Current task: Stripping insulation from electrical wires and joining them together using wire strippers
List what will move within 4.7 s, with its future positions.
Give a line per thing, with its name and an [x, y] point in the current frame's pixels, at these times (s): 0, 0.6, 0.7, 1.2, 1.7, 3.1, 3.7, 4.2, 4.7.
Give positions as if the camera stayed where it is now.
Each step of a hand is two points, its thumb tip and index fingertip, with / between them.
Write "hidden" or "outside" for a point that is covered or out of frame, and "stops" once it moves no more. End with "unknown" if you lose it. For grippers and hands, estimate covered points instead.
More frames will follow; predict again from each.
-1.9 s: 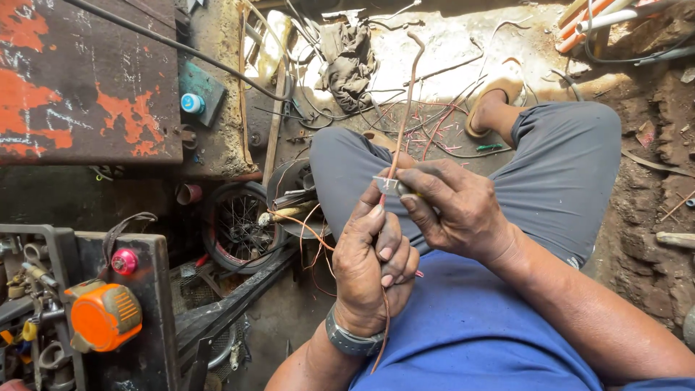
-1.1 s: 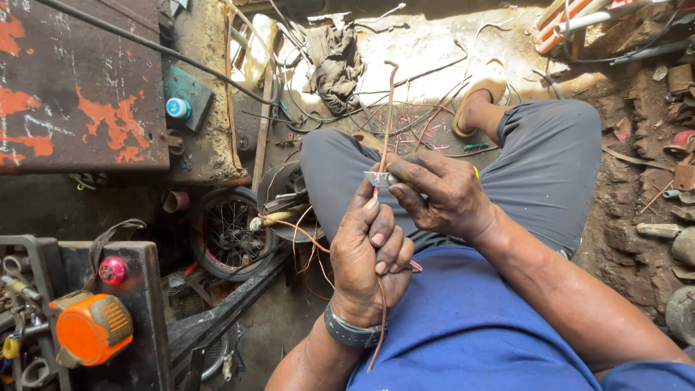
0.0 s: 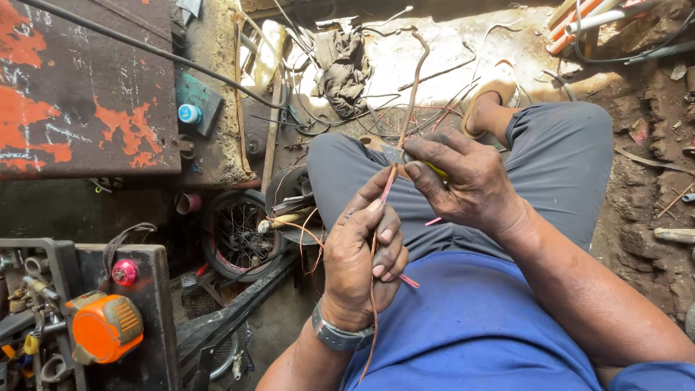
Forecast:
copper wire with pink insulation: [384, 195] [382, 198] [383, 199] [374, 196] [382, 205] [376, 207] [398, 201] [392, 189] [378, 192]
yellow utility knife: [437, 171] [422, 189] [423, 187] [419, 176] [462, 167] [477, 109] [435, 134] [411, 209] [405, 246]
left hand: [381, 203]/[396, 169] [377, 196]/[389, 161] [378, 196]/[387, 164] [374, 198]/[377, 162] [377, 219]/[388, 174] [369, 229]/[380, 186] [388, 222]/[396, 178] [386, 160]/[363, 117] [380, 136]/[381, 121]
right hand: [412, 165]/[407, 149] [404, 193]/[393, 167] [404, 190]/[394, 167] [397, 184]/[384, 164] [434, 166]/[427, 144] [469, 95]/[455, 99] [398, 120]/[395, 114] [374, 200]/[379, 209] [372, 238]/[378, 241]

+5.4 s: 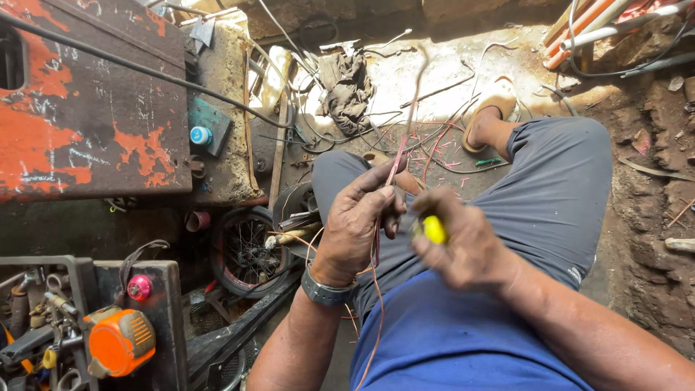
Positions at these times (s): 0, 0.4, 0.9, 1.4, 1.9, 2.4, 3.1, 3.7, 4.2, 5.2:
copper wire with pink insulation: [383, 195] [388, 201] [392, 200] [393, 199] [389, 197] [382, 197] [380, 203] [385, 195] [419, 211] [423, 192]
yellow utility knife: [433, 229] [435, 200] [435, 198] [436, 196] [429, 191] [433, 170] [444, 206] [429, 195] [421, 220] [486, 151]
left hand: [388, 192]/[399, 159] [390, 206]/[400, 166] [395, 205]/[403, 164] [396, 205]/[404, 162] [393, 203]/[398, 166] [384, 203]/[391, 167] [394, 168]/[379, 136] [390, 170]/[360, 123] [371, 147]/[379, 138] [415, 209]/[437, 200]
right hand: [415, 244]/[416, 212] [413, 197]/[412, 182] [412, 194]/[412, 182] [410, 193]/[408, 180] [404, 186]/[404, 176] [406, 165]/[407, 157] [407, 180]/[413, 200] [383, 175]/[394, 183] [400, 188]/[394, 185] [449, 160]/[444, 155]

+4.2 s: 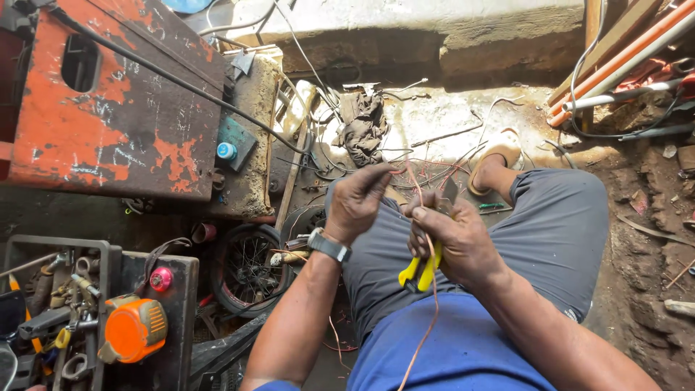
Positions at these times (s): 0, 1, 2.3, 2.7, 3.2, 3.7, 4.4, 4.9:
copper wire with pink insulation: [428, 237] [433, 220] [420, 231] [407, 229] [408, 232] [407, 232] [392, 229] [398, 232]
yellow utility knife: [430, 244] [492, 188] [532, 153] [510, 280] [446, 228] [442, 229] [448, 198] [438, 220]
left hand: [389, 176]/[397, 169] [426, 234]/[446, 228] [415, 242]/[433, 228] [405, 234]/[414, 205] [408, 233]/[417, 201] [408, 233]/[415, 199] [393, 236]/[401, 201] [398, 238]/[401, 207]
right hand: [413, 214]/[408, 210] [459, 193]/[455, 188] [493, 152]/[492, 134] [503, 264]/[480, 247] [428, 233]/[426, 210] [430, 227]/[422, 211] [429, 193]/[423, 187] [419, 217]/[413, 205]

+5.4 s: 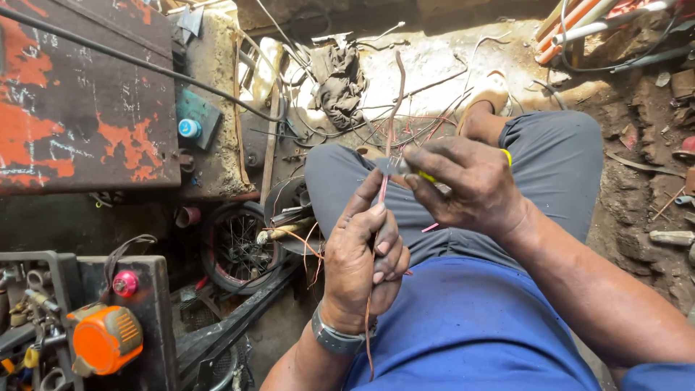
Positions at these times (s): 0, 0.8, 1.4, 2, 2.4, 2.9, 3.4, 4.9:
yellow utility knife: [432, 175] [451, 143] [446, 158] [432, 181] [435, 176] [440, 174] [447, 152] [447, 164]
left hand: [383, 210]/[385, 168] [391, 209]/[403, 170] [393, 217]/[401, 171] [388, 214]/[395, 176] [388, 215]/[393, 173] [392, 219]/[397, 172] [393, 220]/[400, 172] [382, 212]/[390, 170]
right hand: [404, 176]/[406, 155] [427, 140]/[429, 128] [424, 154]/[425, 140] [413, 184]/[409, 163] [415, 175]/[410, 156] [417, 175]/[412, 159] [419, 150]/[418, 139] [422, 166]/[417, 151]

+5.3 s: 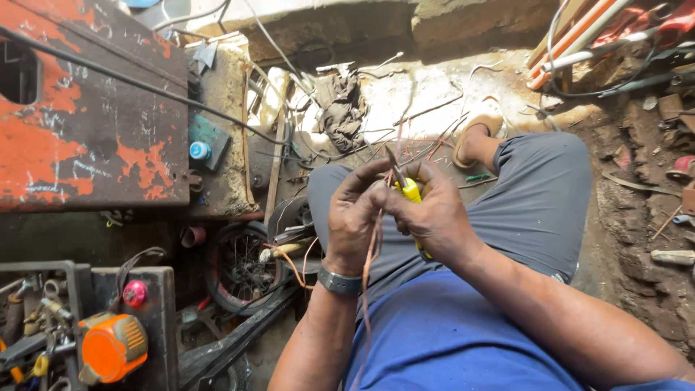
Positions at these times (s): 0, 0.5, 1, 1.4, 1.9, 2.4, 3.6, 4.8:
copper wire with pink insulation: [381, 209] [401, 217] [409, 215] [382, 207] [441, 216] [443, 225] [445, 215] [460, 232]
yellow utility knife: [410, 198] [413, 216] [428, 207] [459, 202] [476, 180] [481, 178] [487, 203] [505, 211]
left hand: [386, 189]/[385, 161] [383, 180]/[375, 161] [368, 144]/[380, 113] [399, 182]/[399, 154] [438, 230]/[451, 209] [445, 214]/[451, 227] [448, 234]/[459, 224] [449, 231]/[439, 263]
right hand: [379, 190]/[391, 182] [387, 193]/[390, 191] [399, 196]/[399, 187] [435, 186]/[435, 193] [447, 165]/[448, 151] [437, 181]/[442, 168] [465, 177]/[469, 175] [476, 232]/[482, 217]

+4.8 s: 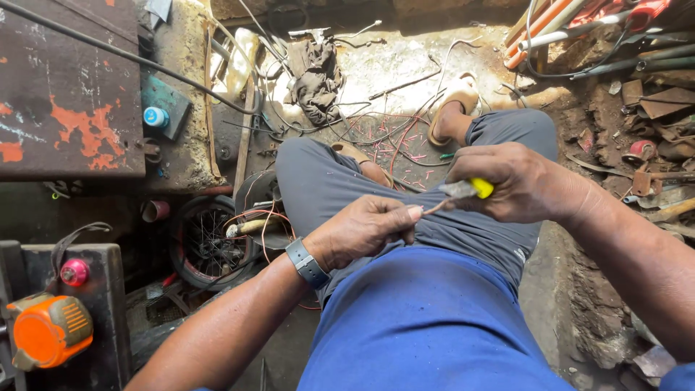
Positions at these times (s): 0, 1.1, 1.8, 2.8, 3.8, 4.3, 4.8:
copper wire with pink insulation: [432, 210] [433, 192] [339, 210] [448, 211] [394, 181] [418, 154] [413, 147]
yellow utility knife: [478, 188] [498, 181] [500, 214] [490, 200] [459, 181] [452, 174] [450, 167]
left hand: [421, 208]/[410, 241] [426, 200]/[433, 188] [435, 208]/[437, 206] [450, 214]/[449, 209] [386, 182]/[397, 167] [402, 164]/[417, 145] [398, 159]/[412, 140]
right hand: [448, 210]/[455, 194] [471, 190]/[457, 186] [457, 205]/[487, 213] [470, 183]/[463, 201] [456, 198]/[457, 170] [437, 190]/[447, 146] [437, 177]/[442, 140]

